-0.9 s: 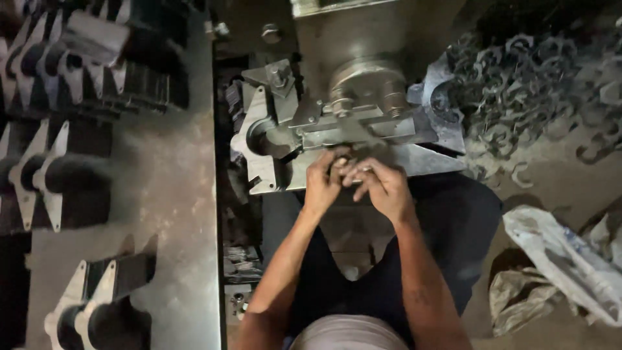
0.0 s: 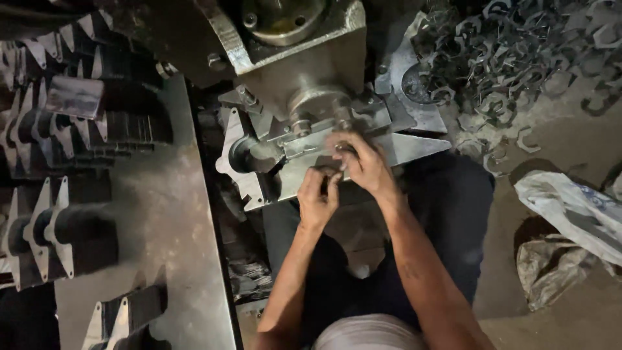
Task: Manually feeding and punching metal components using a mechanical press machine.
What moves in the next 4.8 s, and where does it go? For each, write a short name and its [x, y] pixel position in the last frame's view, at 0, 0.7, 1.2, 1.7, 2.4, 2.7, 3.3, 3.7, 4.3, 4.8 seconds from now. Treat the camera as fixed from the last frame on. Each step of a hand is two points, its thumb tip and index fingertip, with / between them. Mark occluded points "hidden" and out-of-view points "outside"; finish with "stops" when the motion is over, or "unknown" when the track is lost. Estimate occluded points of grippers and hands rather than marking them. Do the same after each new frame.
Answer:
arched metal plate: [337, 148] [326, 124] [325, 127] [324, 126] [368, 154] hidden hidden hidden hidden hidden
arched metal plate: [228, 163] [228, 163] [228, 163] [228, 163] [229, 176] [295, 194] [298, 155] [296, 157] [307, 160] [319, 151]
left hand: [332, 174]/[328, 171] [322, 153]/[302, 131] [311, 157]/[300, 156] [308, 154]/[301, 154] [227, 164]/[219, 175] [298, 182]/[301, 185] [305, 170]/[307, 175] [309, 180]/[302, 177] [292, 221]/[282, 207] [299, 246]/[294, 234]
right hand: [346, 152]/[336, 136] [356, 147]/[359, 131] [360, 139]/[356, 127] [358, 137]/[355, 124] [398, 130]/[394, 133] [387, 159]/[381, 166] [332, 165]/[331, 177] [343, 148]/[331, 168] [334, 163]/[331, 157] [365, 135]/[343, 154]

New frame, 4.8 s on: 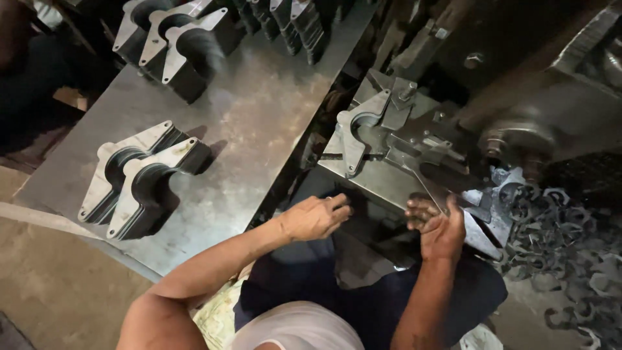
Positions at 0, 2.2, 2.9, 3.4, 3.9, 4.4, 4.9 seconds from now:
smartphone in reddish case: outside outside outside outside [363, 128] [344, 172] [348, 178]
left hand: [342, 224]/[346, 213] [365, 224]/[368, 216] [382, 218]/[390, 209] [392, 212]/[398, 205] [340, 178]/[356, 176] [316, 145]/[365, 146] [315, 146]/[364, 146]

